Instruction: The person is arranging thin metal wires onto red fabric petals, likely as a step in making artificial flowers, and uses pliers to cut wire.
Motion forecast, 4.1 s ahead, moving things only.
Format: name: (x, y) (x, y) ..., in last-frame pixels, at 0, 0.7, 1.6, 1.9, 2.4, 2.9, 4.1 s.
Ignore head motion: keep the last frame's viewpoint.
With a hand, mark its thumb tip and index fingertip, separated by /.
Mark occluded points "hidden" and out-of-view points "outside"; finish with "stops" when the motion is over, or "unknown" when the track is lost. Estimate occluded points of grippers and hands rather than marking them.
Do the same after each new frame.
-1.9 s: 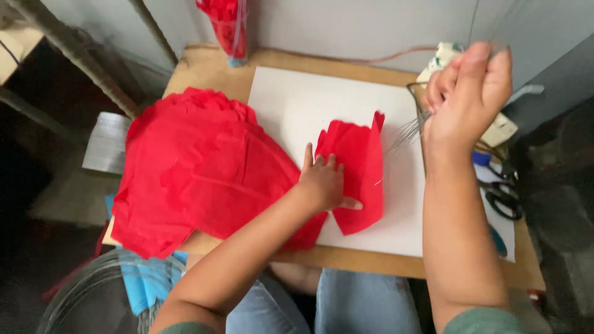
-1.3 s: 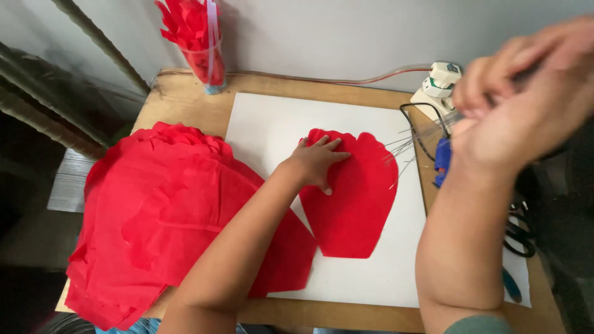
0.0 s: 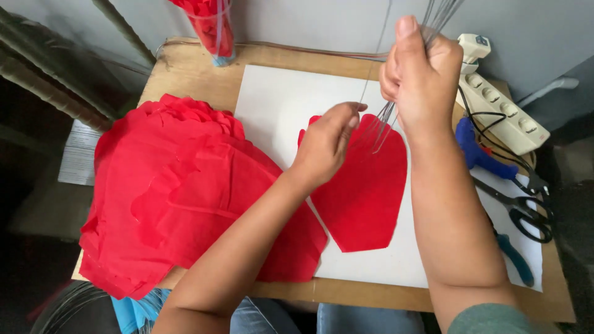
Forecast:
bundle of thin metal wires: (418, 56) (396, 63) (442, 87) (398, 116) (365, 104) (344, 56) (391, 59)
left hand: (350, 121)/(355, 126) (351, 142)/(343, 148) (326, 146)/(350, 123) (320, 98)/(362, 136) (331, 137)/(339, 153) (334, 115)/(338, 132) (319, 162)/(322, 130)
right hand: (409, 19)/(406, 73) (379, 31)/(382, 65) (539, 32)/(503, 84) (376, 87)/(398, 115) (332, 84)/(351, 109) (399, 36)/outside (368, 57)/(368, 98)

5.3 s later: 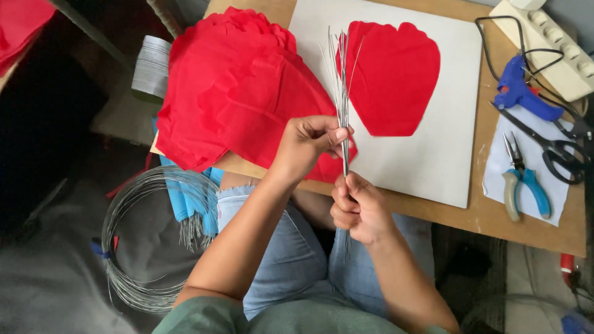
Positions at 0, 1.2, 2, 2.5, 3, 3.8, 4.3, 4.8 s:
bundle of thin metal wires: (344, 139) (337, 116) (339, 98) (348, 97) (358, 96) (359, 96) (336, 106) (329, 93)
left hand: (347, 132)/(349, 131) (338, 165)/(340, 155) (330, 153)/(335, 148) (339, 151)/(345, 145) (339, 146)/(343, 140) (339, 147)/(345, 143) (305, 172)/(309, 168) (304, 164)/(306, 161)
right hand: (351, 176)/(342, 193) (338, 180)/(326, 192) (350, 137)/(348, 134) (336, 135)/(338, 133) (346, 130)/(349, 128) (354, 131)/(357, 130) (484, 73)/(497, 72) (376, 110)/(377, 103)

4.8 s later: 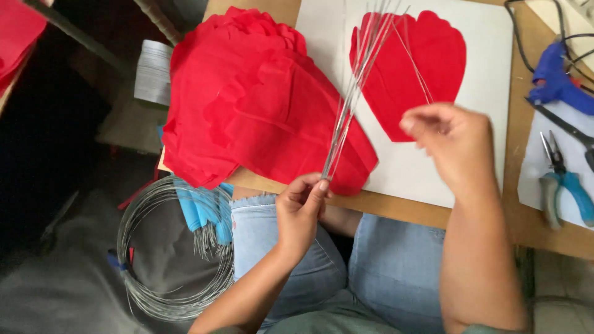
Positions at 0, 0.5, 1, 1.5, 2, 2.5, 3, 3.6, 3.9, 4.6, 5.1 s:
bundle of thin metal wires: (348, 104) (359, 110) (333, 106) (338, 108) (375, 113) (348, 111) (331, 105) (363, 107) (353, 112) stops
left hand: (323, 183)/(325, 179) (332, 182)/(333, 176) (316, 176)/(321, 174) (310, 179)/(316, 176) (340, 185)/(345, 181) (330, 183)/(334, 179) (316, 179)/(320, 175) (335, 182)/(342, 179) stops
right hand: (404, 123)/(404, 115) (337, 170)/(337, 169) (359, 163)/(358, 164) (458, 111)/(456, 115) (339, 169)/(342, 170) (344, 168)/(342, 170) (462, 121)/(466, 117) (335, 173)/(341, 170) (341, 171)/(343, 173) (340, 179)/(342, 175) (338, 174)/(341, 176)

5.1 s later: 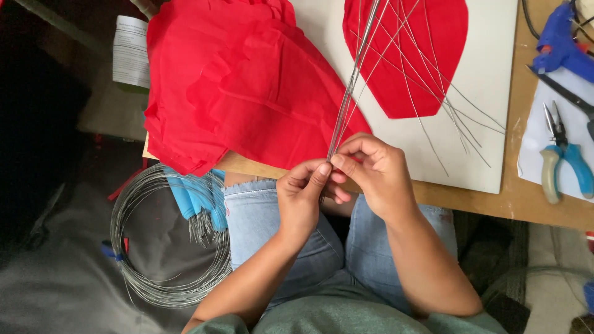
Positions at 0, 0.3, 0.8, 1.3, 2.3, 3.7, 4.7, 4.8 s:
bundle of thin metal wires: (350, 91) (340, 91) (338, 85) (357, 87) (351, 90) (421, 86) stops
left hand: (326, 165)/(334, 163) (322, 160)/(331, 160) (318, 159)/(326, 157) (327, 162)/(337, 163) (329, 161)/(337, 162) (347, 175)/(345, 164) (349, 184)/(353, 175) (342, 174)/(343, 166)
right hand: (333, 156)/(336, 159) (336, 153)/(335, 154) (392, 116)/(402, 104) (332, 152)/(333, 157) (357, 138)/(360, 132) (365, 142)/(368, 133) (442, 88)/(459, 81) (442, 94)/(468, 79)

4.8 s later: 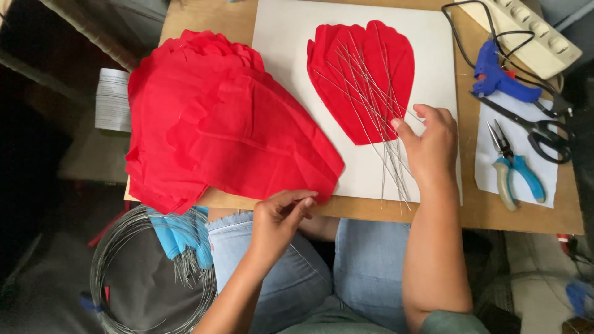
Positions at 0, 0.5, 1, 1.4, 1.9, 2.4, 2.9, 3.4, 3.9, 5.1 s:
small stack of red fabric petals: (363, 82) (363, 82) (363, 82) (370, 83) (385, 54) stops
bundle of thin metal wires: (377, 116) (377, 116) (380, 119) (389, 119) (399, 106) (402, 112) (403, 109) stops
left hand: (314, 201)/(315, 193) (300, 180)/(302, 175) (306, 175)/(306, 160) (307, 178)/(306, 162) (306, 180)/(305, 163) (306, 179)/(306, 163) (308, 180)/(307, 164) (308, 180)/(307, 164) (367, 84)/(368, 81) (368, 99)/(372, 95)
right hand: (397, 122)/(416, 108) (401, 133)/(429, 111) (380, 149)/(417, 114) (398, 157)/(405, 152) (414, 120)/(414, 116) (414, 168)/(427, 163) (422, 162)/(428, 162) (416, 150)/(429, 138) (401, 94)/(396, 93) (406, 63)/(403, 63)

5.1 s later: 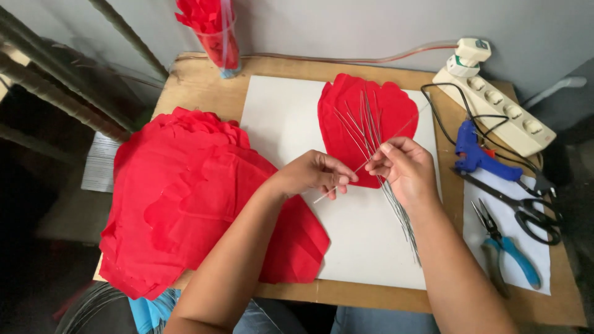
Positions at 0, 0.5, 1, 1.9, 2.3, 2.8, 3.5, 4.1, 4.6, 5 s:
single short thin wire: (373, 156) (380, 145) (392, 138) (376, 151) (382, 143) (333, 171) (329, 197) stops
left hand: (348, 184)/(353, 178) (345, 175)/(346, 171) (345, 181)/(347, 175) (344, 189)/(350, 181) (348, 170)/(349, 168) (328, 154)/(332, 153) (344, 186)/(335, 198) outside outside outside
right hand: (385, 148)/(383, 147) (372, 151)/(371, 146) (378, 148)/(376, 147) (375, 149)/(372, 151) (377, 150)/(373, 148) (388, 228)/(382, 202) outside outside outside outside/(393, 321)

